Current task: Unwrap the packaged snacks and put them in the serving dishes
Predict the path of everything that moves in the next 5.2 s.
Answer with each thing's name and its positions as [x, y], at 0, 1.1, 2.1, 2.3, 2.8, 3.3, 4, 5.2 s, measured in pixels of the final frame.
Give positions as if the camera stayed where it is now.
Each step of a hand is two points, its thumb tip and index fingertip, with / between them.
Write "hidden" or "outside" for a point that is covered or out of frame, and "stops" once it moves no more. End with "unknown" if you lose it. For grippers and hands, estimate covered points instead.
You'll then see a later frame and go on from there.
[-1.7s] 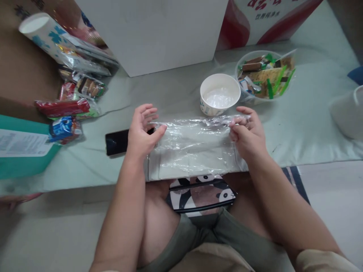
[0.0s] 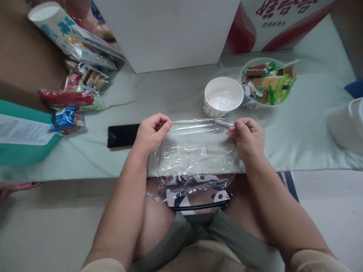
clear plastic wrap sheet: [194, 155] [206, 141] [213, 138] [212, 136] [197, 134] [195, 133] [193, 133] [202, 141]
left hand: [174, 125]/[170, 127] [181, 131]/[177, 126] [169, 122]/[162, 122] [164, 119]/[158, 120] [171, 129]/[169, 112] [158, 125]/[160, 105] [160, 124]/[158, 104] [204, 141]/[203, 140]
right hand: [234, 121]/[235, 124] [252, 119]/[261, 117] [247, 126]/[249, 126] [250, 131]/[252, 132] [227, 138]/[235, 125] [241, 136]/[248, 125] [253, 125]/[251, 129] [215, 132]/[216, 132]

